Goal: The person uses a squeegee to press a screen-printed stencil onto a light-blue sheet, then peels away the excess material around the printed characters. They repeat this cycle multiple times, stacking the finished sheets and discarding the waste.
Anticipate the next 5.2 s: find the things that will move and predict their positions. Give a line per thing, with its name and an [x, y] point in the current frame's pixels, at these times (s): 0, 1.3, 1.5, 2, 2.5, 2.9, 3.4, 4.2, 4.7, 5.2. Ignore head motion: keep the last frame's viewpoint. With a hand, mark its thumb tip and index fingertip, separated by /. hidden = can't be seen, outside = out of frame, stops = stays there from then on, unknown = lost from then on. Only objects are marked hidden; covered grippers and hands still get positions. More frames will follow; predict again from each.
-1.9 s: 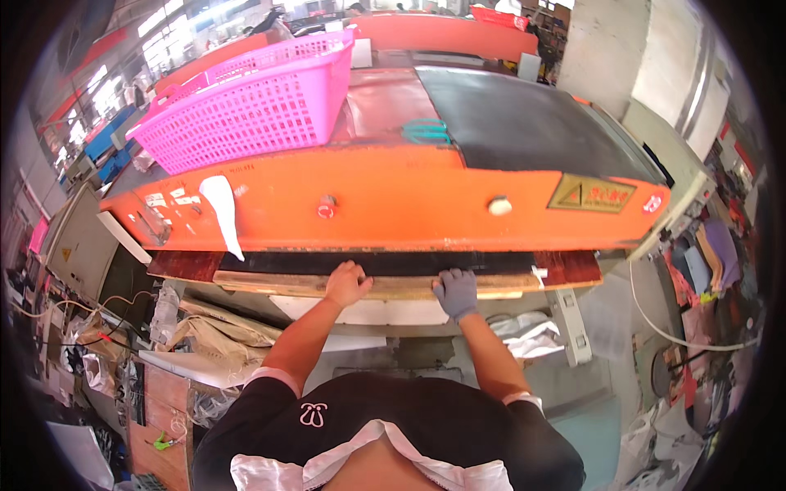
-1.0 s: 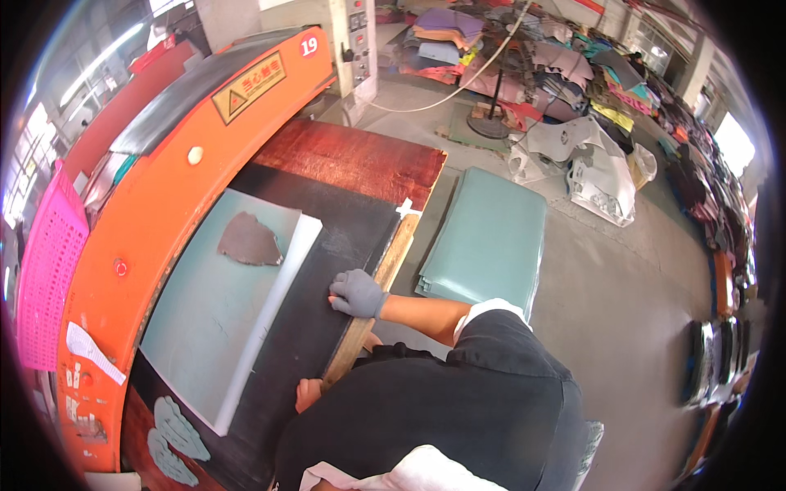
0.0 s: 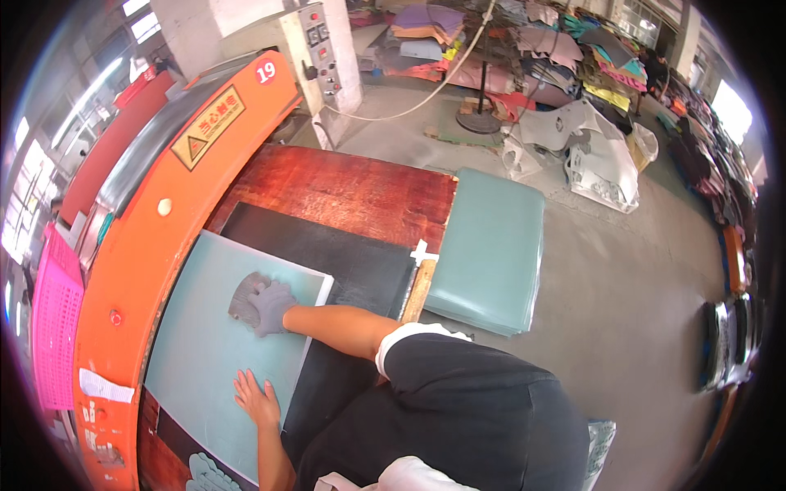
light-blue sheet: [233, 344] [246, 337] [246, 335] [250, 340] [250, 342] [253, 338] [251, 337] stops
flat grey cutting die: [253, 301] [367, 237] stops
left hand: [265, 386]/[246, 373] [280, 350]/[297, 345] [284, 352]/[300, 348] [304, 358]/[319, 352] [308, 356]/[324, 348] [308, 356]/[323, 350] [306, 355]/[320, 348] [301, 352]/[314, 346] [299, 349]/[313, 343] [304, 346]/[315, 338]
right hand: [266, 333]/[257, 298] [353, 327]/[348, 310] [357, 343]/[351, 327] [321, 359]/[308, 345] [328, 354]/[313, 337] [325, 354]/[312, 335] [322, 353]/[310, 334] [316, 351]/[306, 331] stops

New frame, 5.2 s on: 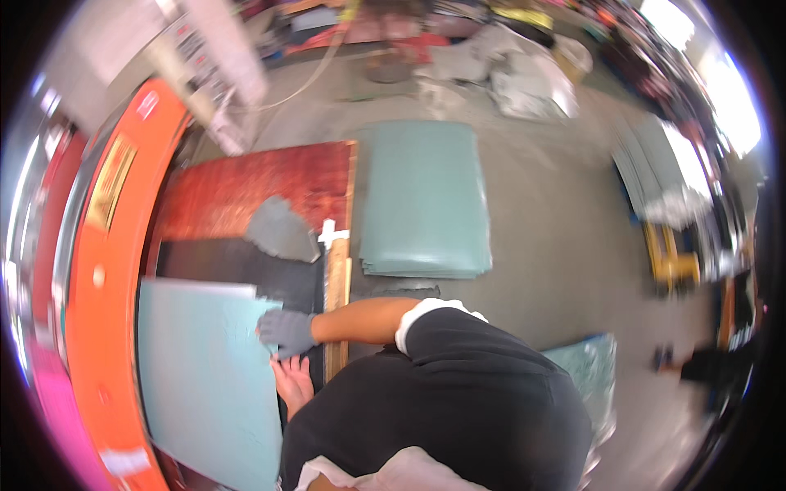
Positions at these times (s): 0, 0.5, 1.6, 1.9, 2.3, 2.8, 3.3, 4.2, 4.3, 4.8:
light-blue sheet: [209, 374] [194, 456] [200, 420] [200, 418] [203, 414] [204, 413] [211, 410] [369, 446] stops
left hand: [268, 359]/[276, 346] [283, 371]/[293, 356] [303, 404]/[314, 392] [305, 404]/[317, 393] [309, 402]/[320, 388] [310, 403]/[319, 388] [321, 415]/[321, 400] [324, 321]/[316, 297] [323, 320]/[314, 297] [313, 316]/[303, 295]
right hand: [279, 357]/[266, 341] [286, 334]/[265, 320] [302, 311]/[283, 294] [302, 313]/[283, 297] [301, 314]/[284, 297] [302, 315]/[284, 299] [302, 322]/[280, 309] [524, 422]/[525, 421] [493, 436]/[493, 435] [486, 389]/[485, 388]

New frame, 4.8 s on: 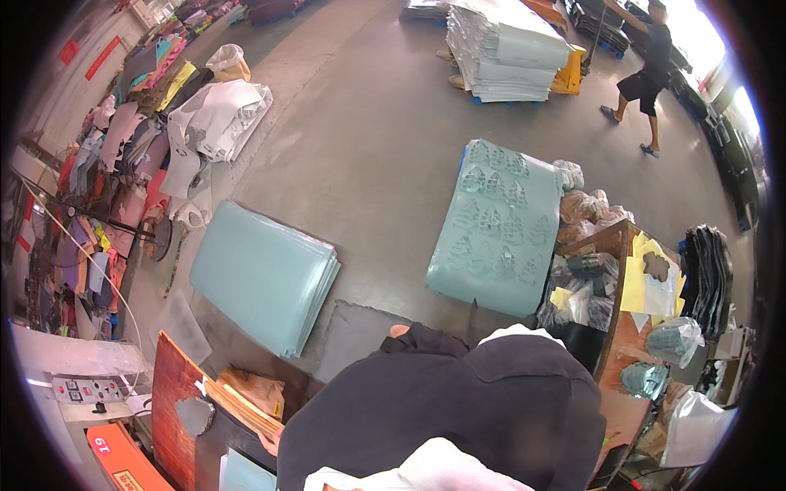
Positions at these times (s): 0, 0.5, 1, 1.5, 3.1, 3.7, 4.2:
light-blue sheet: [248, 475] [248, 475] [248, 475] [248, 475] outside outside outside
left hand: [279, 429]/[261, 427] [278, 433]/[275, 429] [289, 437]/[285, 434] [288, 430]/[282, 424] [304, 464]/[298, 448] [275, 468]/[268, 452] [282, 477]/[274, 463]
right hand: [415, 319]/[417, 318] [448, 326]/[451, 325] [453, 319]/[456, 319] [446, 290]/[451, 288] [271, 453]/[250, 462] [269, 458]/[261, 476] [250, 479]/[251, 477]

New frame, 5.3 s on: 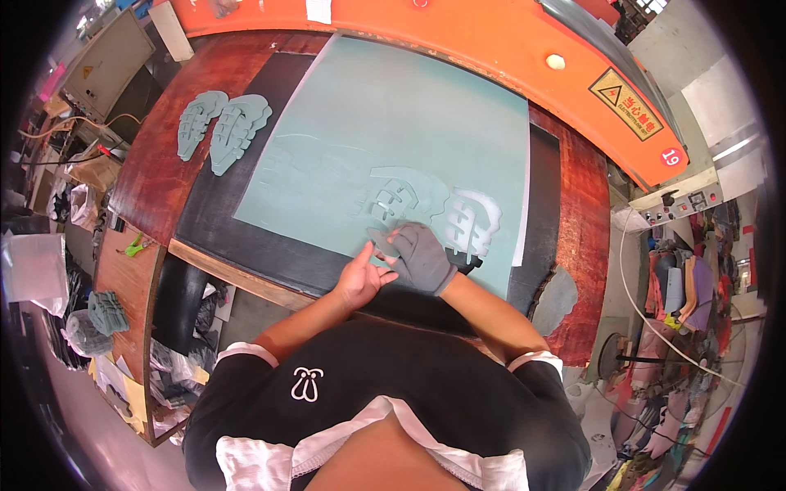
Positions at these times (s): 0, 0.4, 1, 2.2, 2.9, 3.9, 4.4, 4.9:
light-blue sheet: [399, 153] [398, 155] [411, 174] [411, 167] [414, 174] [407, 171] [390, 166] [370, 147]
bunch of light-blue cut-out pieces: [399, 206] [422, 175] [385, 149] [346, 189] [355, 183] [356, 183] [351, 190] [386, 155]
left hand: [368, 242]/[386, 242] [363, 238]/[382, 241] [312, 223]/[327, 226] [310, 222]/[324, 224] [320, 219]/[333, 223] [328, 217]/[338, 221] [323, 217]/[338, 218] [319, 232]/[337, 235]
right hand: [386, 256]/[392, 241] [446, 167]/[451, 179] [354, 170]/[361, 174] [317, 229]/[329, 218] [325, 224]/[338, 219] [329, 221]/[339, 217] [339, 215]/[352, 211] [414, 144]/[427, 162]

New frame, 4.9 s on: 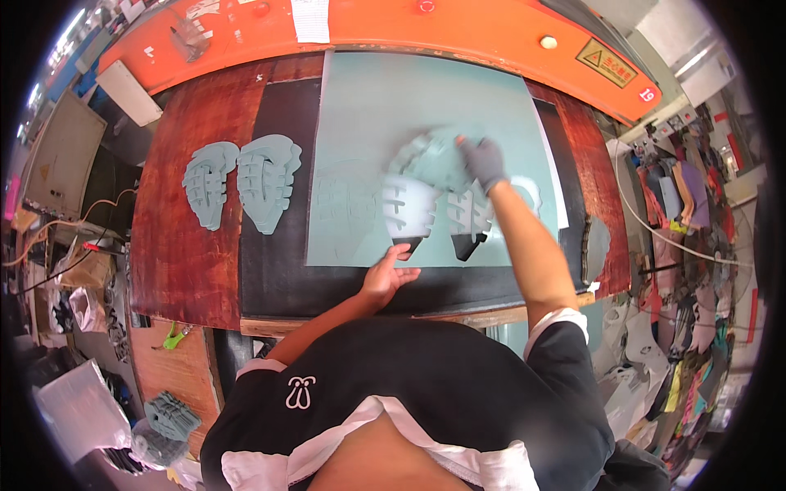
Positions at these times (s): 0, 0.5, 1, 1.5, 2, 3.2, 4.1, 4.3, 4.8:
light-blue sheet: [424, 153] [419, 154] [434, 147] [433, 138] [424, 146] [429, 150] stops
bunch of light-blue cut-out pieces: [430, 157] [463, 46] [346, 209] [370, 140] [451, 50] [344, 265] [352, 261] [356, 261] [354, 272]
left hand: [394, 248]/[405, 246] [382, 259]/[398, 257] [326, 253]/[345, 246] [328, 255]/[343, 251] [327, 267]/[330, 260] [337, 288]/[344, 242] [358, 275]/[362, 246] [362, 282]/[361, 247] [363, 295]/[367, 258]
right hand: [458, 141]/[468, 154] [466, 51]/[472, 52] [356, 260]/[352, 238] [392, 117]/[405, 125] [456, 43]/[456, 43] [361, 264]/[358, 236] [353, 264]/[357, 238] [357, 259]/[364, 238] [351, 263]/[354, 247]

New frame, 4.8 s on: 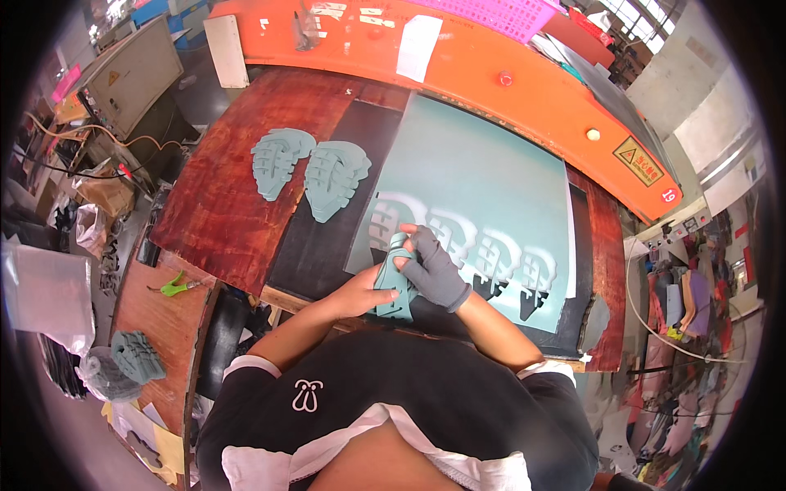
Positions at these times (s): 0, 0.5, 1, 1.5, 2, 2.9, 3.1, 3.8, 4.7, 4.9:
light-blue sheet: [479, 203] [479, 203] [479, 203] [479, 203] [465, 219] [467, 240] [462, 240] [456, 229] [464, 218] [469, 220]
flat grey cutting die: [594, 323] [594, 323] [594, 323] [594, 323] [594, 323] [594, 323] [594, 323] [594, 317] [526, 247] [438, 191]
bunch of light-blue cut-out pieces: [394, 275] [390, 281] [284, 127] [232, 210] stops
left hand: [397, 296]/[407, 268] [394, 294]/[393, 276] [304, 277]/[290, 266] [307, 286]/[303, 284] [319, 257]/[316, 246] [333, 267]/[320, 257] [383, 228]/[374, 201] [398, 231]/[390, 205] [371, 240]/[370, 221] [377, 242]/[376, 224]
right hand: [399, 262]/[406, 249] [397, 284]/[398, 264] [286, 112]/[292, 102] [265, 264]/[254, 248] [510, 294]/[524, 289] [557, 335]/[568, 331] [547, 292]/[561, 282] [578, 309]/[597, 313] [519, 236]/[531, 222] [429, 179]/[450, 163]

